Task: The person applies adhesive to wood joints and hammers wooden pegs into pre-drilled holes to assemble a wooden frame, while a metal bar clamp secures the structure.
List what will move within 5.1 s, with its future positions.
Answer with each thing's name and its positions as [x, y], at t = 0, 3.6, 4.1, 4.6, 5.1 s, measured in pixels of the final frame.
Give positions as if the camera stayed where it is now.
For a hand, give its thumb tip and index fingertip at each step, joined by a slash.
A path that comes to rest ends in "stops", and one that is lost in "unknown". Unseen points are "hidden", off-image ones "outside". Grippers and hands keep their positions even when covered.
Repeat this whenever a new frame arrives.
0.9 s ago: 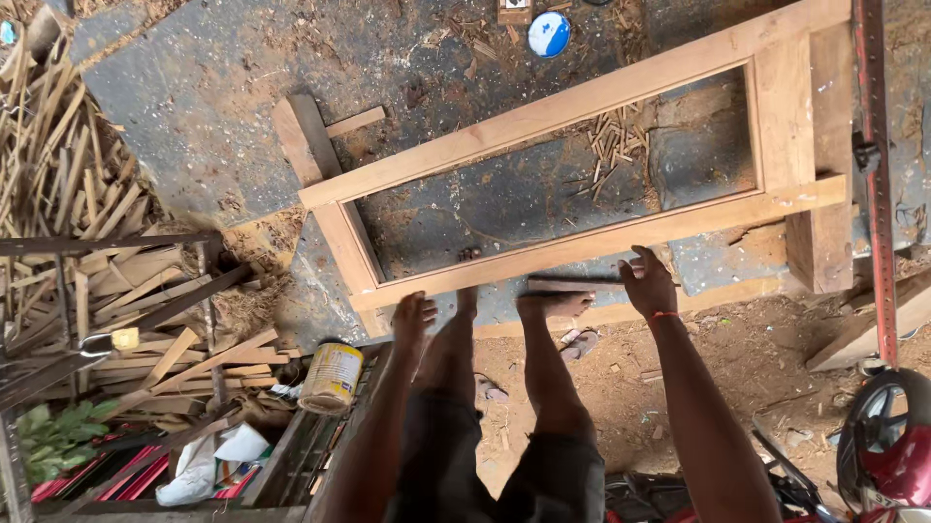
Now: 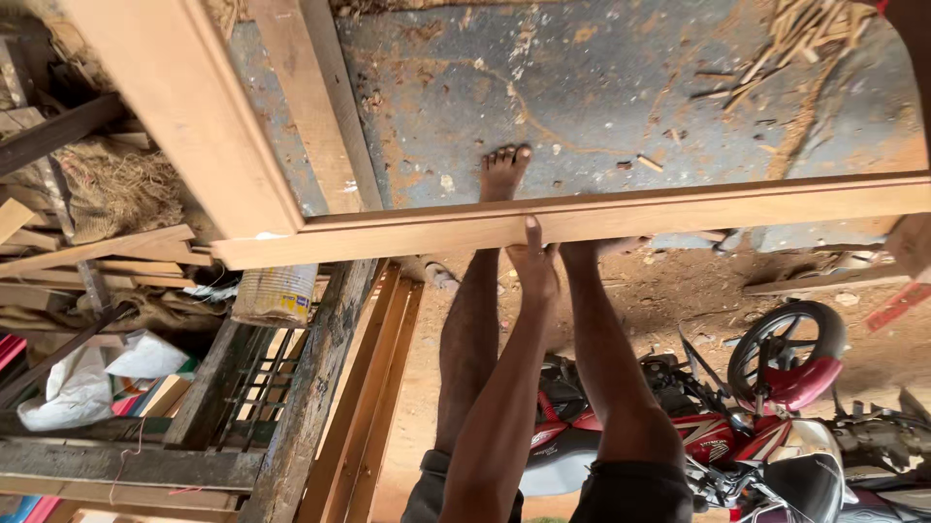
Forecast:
wooden door frame: [538, 221] [642, 237] [621, 218] [790, 141] outside
right hand: [526, 197]/[553, 149] [602, 227]/[596, 222] [670, 219]/[661, 233] [800, 237]/[759, 251] [814, 276]/[778, 275]

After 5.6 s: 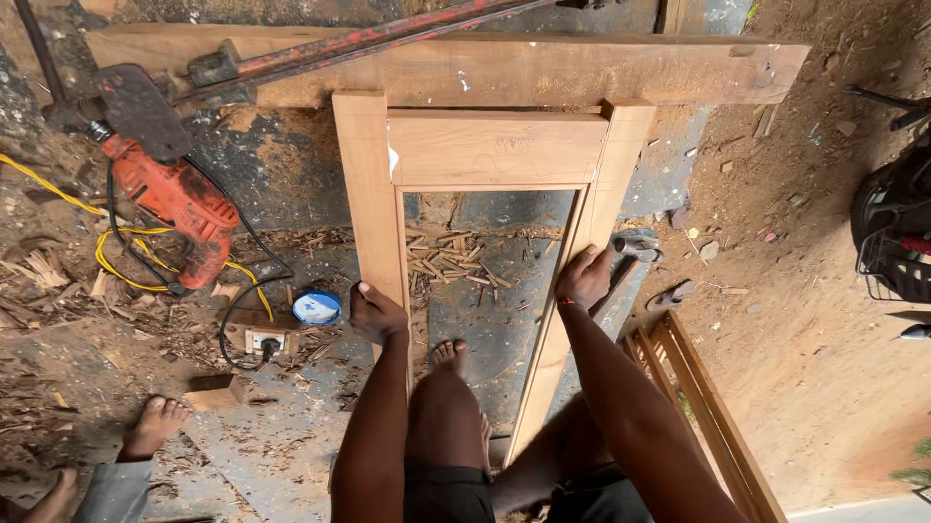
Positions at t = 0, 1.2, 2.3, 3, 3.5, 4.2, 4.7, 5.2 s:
wooden door frame: [487, 218] [529, 184] [530, 206] [512, 172] [508, 151] [506, 160] [512, 163] [504, 173]
long red metal bar clamp: [422, 29] [422, 29] [422, 29] [422, 29] [422, 29] [422, 29] outside [525, 14]
left hand: [366, 279]/[375, 288] [396, 262]/[390, 266] [544, 281]/[523, 277] [566, 281]/[545, 271] [558, 281]/[536, 267] [557, 278]/[535, 265] [571, 260]/[548, 249] [565, 212]/[543, 196]
right hand: [597, 245]/[603, 242] [582, 258]/[648, 237] [512, 216]/[507, 163] [432, 187]/[405, 120] [551, 130]/[529, 101] [570, 103]/[533, 70] [521, 20]/outside [518, 19]/outside

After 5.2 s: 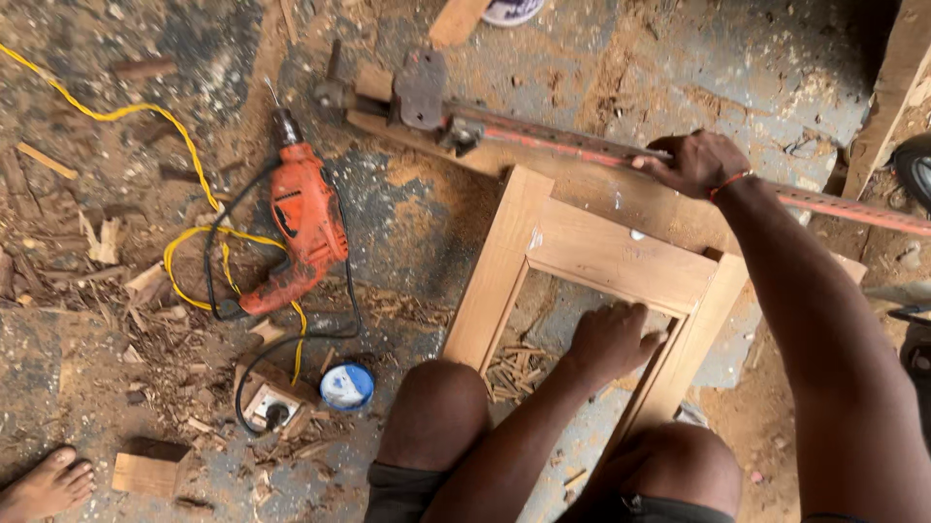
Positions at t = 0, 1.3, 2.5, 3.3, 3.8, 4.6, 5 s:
wooden door frame: [604, 283] [606, 257] stops
long red metal bar clamp: [633, 160] [609, 293] [643, 326] [633, 318] [628, 318] [633, 301] [640, 300]
left hand: [664, 332]/[638, 313] [626, 307]/[634, 306] [639, 352]/[628, 344] [619, 333]/[604, 303] [364, 205]/[355, 191] [334, 197]/[358, 206] [328, 225]/[326, 202]
right hand: [639, 160]/[651, 144] [644, 337]/[668, 329] [716, 400]/[735, 340] [714, 388]/[743, 330] [708, 380]/[739, 313] [713, 352]/[742, 283] [718, 351]/[746, 280]

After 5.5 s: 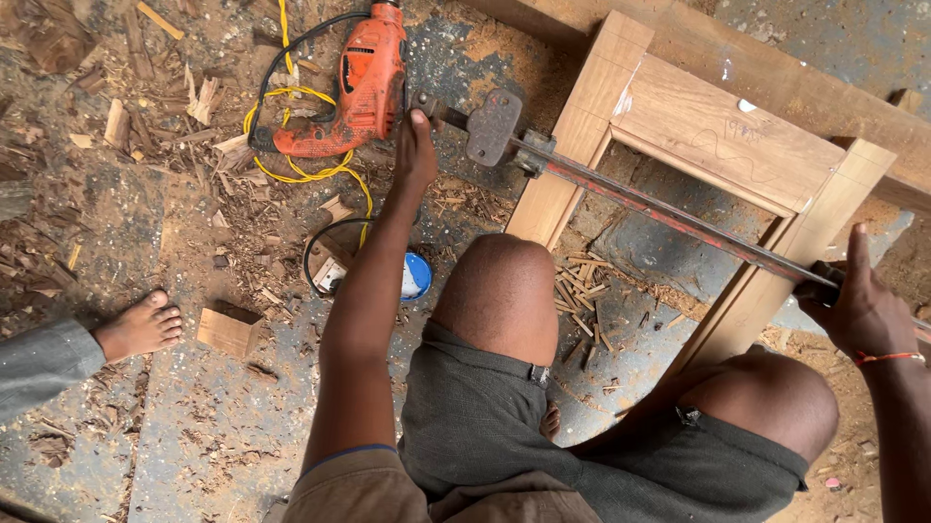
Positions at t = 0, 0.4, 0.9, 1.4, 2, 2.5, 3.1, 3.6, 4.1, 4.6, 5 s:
long red metal bar clamp: [727, 244] [737, 250] [729, 255] [745, 267] [761, 259] [776, 250] [772, 241] [790, 226] [765, 230] stops
left hand: [412, 108]/[438, 114] [413, 74]/[420, 56] [517, 74]/[509, 91] [520, 81]/[505, 104] [519, 67]/[500, 103] [530, 74]/[523, 103] [538, 51]/[522, 82] [528, 40]/[517, 76] [510, 56]/[502, 91] [513, 55]/[505, 87] [523, 52]/[518, 84]
right hand: [805, 306]/[864, 231] [805, 312]/[866, 245] [798, 313]/[857, 244] [792, 318]/[853, 259] [798, 302]/[864, 243] [809, 297]/[868, 235] [815, 297]/[877, 222] [820, 290]/[901, 209] [843, 214]/outside [827, 211]/[930, 202] [828, 217]/outside

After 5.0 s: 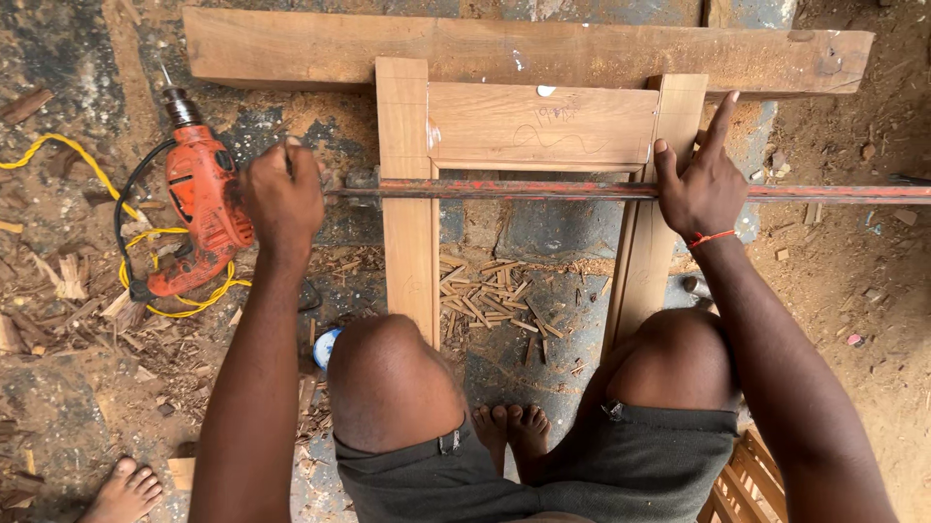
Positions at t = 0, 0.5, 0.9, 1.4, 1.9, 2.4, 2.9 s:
long red metal bar clamp: [596, 190] [609, 176] [609, 172] [611, 173] [609, 223] [619, 198] [622, 207]
left hand: [293, 144]/[312, 170] [303, 145]/[315, 150] [298, 131]/[316, 151] [305, 145]/[319, 169] [247, 157]/[260, 167] [280, 156]/[273, 157] [278, 155]/[276, 173]
right hand: [663, 145]/[746, 96] [684, 134]/[762, 92] [680, 127]/[759, 83] [677, 126]/[762, 76] [517, 155]/[570, 98] [508, 154]/[567, 94] [508, 148]/[572, 88]

